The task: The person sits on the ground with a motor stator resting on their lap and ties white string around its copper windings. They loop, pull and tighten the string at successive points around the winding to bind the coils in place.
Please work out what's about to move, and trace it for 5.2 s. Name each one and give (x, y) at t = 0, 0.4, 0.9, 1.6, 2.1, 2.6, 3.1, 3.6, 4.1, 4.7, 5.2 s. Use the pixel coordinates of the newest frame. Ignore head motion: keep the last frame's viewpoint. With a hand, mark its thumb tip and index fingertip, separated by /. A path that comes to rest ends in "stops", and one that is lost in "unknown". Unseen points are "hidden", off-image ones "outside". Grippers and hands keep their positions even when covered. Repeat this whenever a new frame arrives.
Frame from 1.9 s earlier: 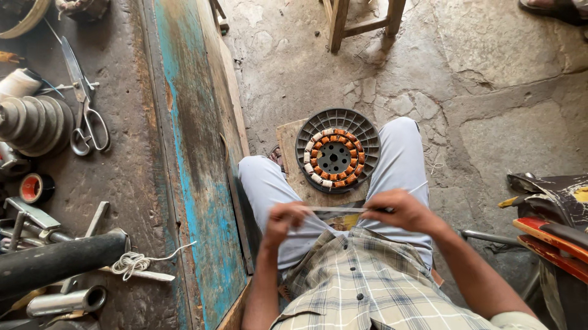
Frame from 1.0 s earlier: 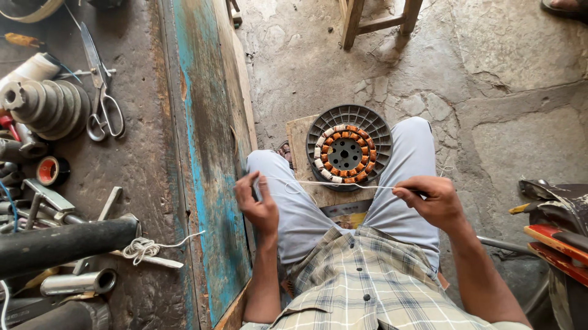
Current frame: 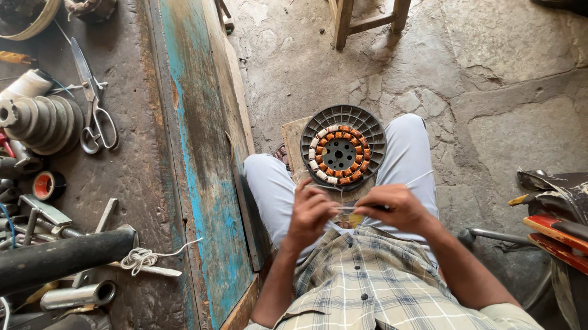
white binding string: (345, 208) (335, 181) (322, 183) (325, 189) (332, 192) (353, 218) (380, 230) (408, 212) (344, 209) stops
left hand: (334, 209)/(334, 209) (315, 199)/(302, 181) (259, 186)/(258, 181) (250, 200)/(262, 200) (238, 222)/(259, 224) (334, 249)/(335, 254) (367, 252)/(364, 249) (358, 246)/(361, 239) (346, 210)/(345, 201) (324, 191)/(320, 189) (345, 200)/(336, 198)
right hand: (361, 212)/(361, 207) (372, 203)/(373, 197) (386, 190)/(386, 186) (399, 187)/(398, 181) (422, 168)/(421, 159) (424, 162)/(423, 157) (410, 174)/(395, 175) (497, 134)/(494, 130) (351, 215)/(345, 206) (394, 173)/(393, 171) (352, 210)/(350, 199)

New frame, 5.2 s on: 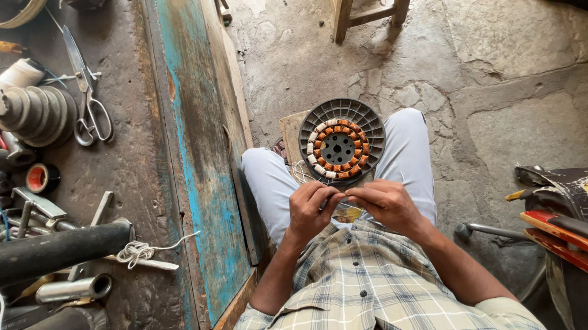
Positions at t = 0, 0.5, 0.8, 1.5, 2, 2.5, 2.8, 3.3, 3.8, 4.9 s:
white binding string: (345, 204) (354, 207) (356, 208) (351, 206) (353, 208) (353, 209) (351, 171) (341, 187) (377, 171) (428, 161)
left hand: (343, 194)/(334, 193) (349, 193)/(343, 191) (349, 192)/(342, 192) (339, 185)/(333, 181) (353, 190)/(355, 182) (355, 190)/(362, 184) (352, 195)/(350, 188) (358, 221)/(367, 218) (346, 195)/(355, 196) (341, 189)/(348, 187)
right hand: (350, 204)/(348, 193) (368, 184)/(373, 179) (372, 185)/(377, 183) (375, 163)/(382, 163) (357, 164)/(356, 158) (353, 159)/(352, 151) (343, 211)/(343, 201) (383, 236)/(372, 212) (436, 148)/(444, 129) (539, 126)/(559, 114)

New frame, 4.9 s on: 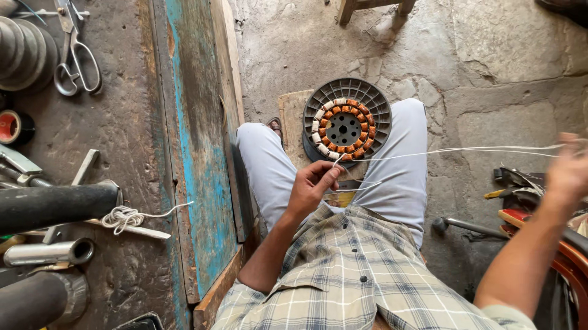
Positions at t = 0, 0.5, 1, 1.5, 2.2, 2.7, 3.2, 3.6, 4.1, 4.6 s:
white binding string: (423, 153) (401, 149) (337, 168) (345, 161) (331, 159) (339, 153) (346, 155) (333, 151) (339, 156) (338, 153)
left hand: (336, 173)/(342, 171) (343, 176)/(348, 170) (341, 182)/(346, 177) (336, 172)/(339, 165) (319, 151)/(323, 143) (332, 164)/(325, 156) (332, 160)/(337, 147) (318, 158)/(324, 155) (334, 170)/(337, 159) (334, 166)/(334, 154)
right hand: (529, 128)/(549, 119) (486, 130)/(473, 133) (380, 174)/(380, 157) (385, 169)/(393, 154) (338, 160)/(341, 154) (347, 150)/(352, 146) (349, 159)/(356, 155) (343, 151)/(350, 150) (346, 158)/(352, 155) (344, 153)/(351, 150)

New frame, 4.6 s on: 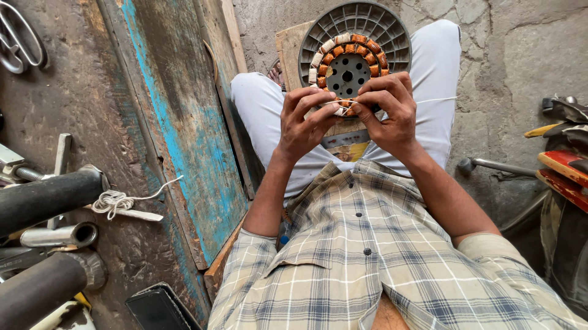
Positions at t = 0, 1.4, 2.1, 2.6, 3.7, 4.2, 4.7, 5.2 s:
white binding string: (345, 104) (343, 96) (341, 95) (367, 128) (340, 138) (348, 129) (345, 101) (351, 96)
left hand: (342, 119)/(340, 106) (340, 116)/(344, 117) (348, 121)/(346, 108) (352, 123)/(345, 110) (355, 113)/(350, 103) (356, 116)/(351, 104) (363, 117)/(349, 103) (361, 114)/(349, 105)
right hand: (352, 104)/(360, 100) (347, 94)/(355, 91) (351, 95)/(356, 93) (389, 146)/(387, 138) (331, 160)/(338, 153) (327, 185)/(343, 179) (314, 61)/(330, 79) (338, 35)/(341, 63)

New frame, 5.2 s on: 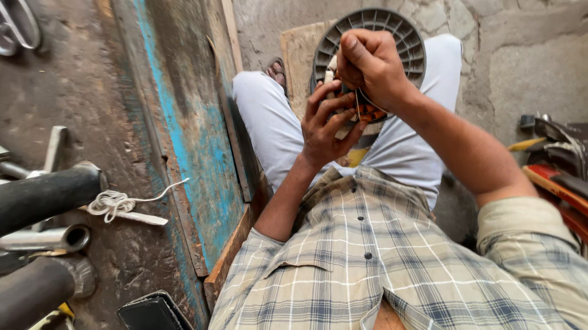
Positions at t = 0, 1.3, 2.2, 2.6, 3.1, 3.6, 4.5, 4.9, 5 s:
white binding string: (359, 103) (361, 101) (366, 147) (351, 137) (354, 149) (357, 140) (326, 110) (331, 130) (315, 115)
left hand: (365, 121)/(354, 112) (360, 112)/(354, 119) (339, 157)/(336, 158) (309, 139)/(311, 151) (333, 151)/(338, 148) (353, 159)/(351, 140) (271, 112)/(257, 100) (276, 130)/(285, 129) (237, 118)/(242, 117)
right hand: (351, 41)/(350, 69) (375, 71)/(367, 93) (417, 136)/(411, 143) (415, 130)/(416, 125) (368, 151)/(373, 142) (363, 151)/(367, 141) (396, 125)/(398, 120) (381, 137)/(384, 130) (396, 124)/(399, 120)

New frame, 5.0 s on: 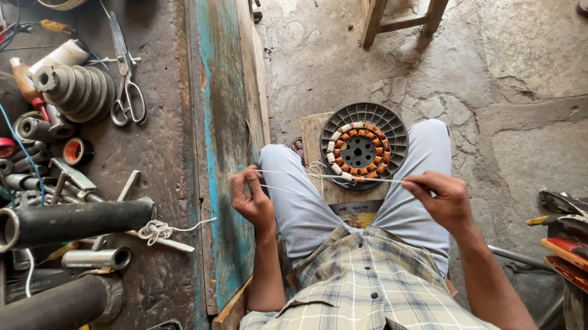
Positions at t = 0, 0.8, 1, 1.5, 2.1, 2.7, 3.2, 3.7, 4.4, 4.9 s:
white binding string: (326, 177) (332, 174) (339, 174) (341, 182) (363, 241) (367, 248) (357, 246) (358, 250) stops
left hand: (260, 177)/(264, 176) (287, 170)/(280, 164) (361, 216)/(359, 187) (262, 189)/(276, 188) (340, 214)/(345, 200) (365, 217)/(366, 208) (352, 199)/(350, 193) (354, 197)/(354, 196) (363, 192)/(356, 192) (362, 193)/(356, 192)
right hand: (399, 188)/(401, 184) (405, 182)/(407, 177) (369, 205)/(371, 197) (427, 184)/(428, 176) (422, 183)/(422, 176) (382, 220)/(374, 213) (371, 207)/(369, 192) (391, 192)/(396, 186) (397, 178)/(404, 176) (397, 177)/(406, 177)

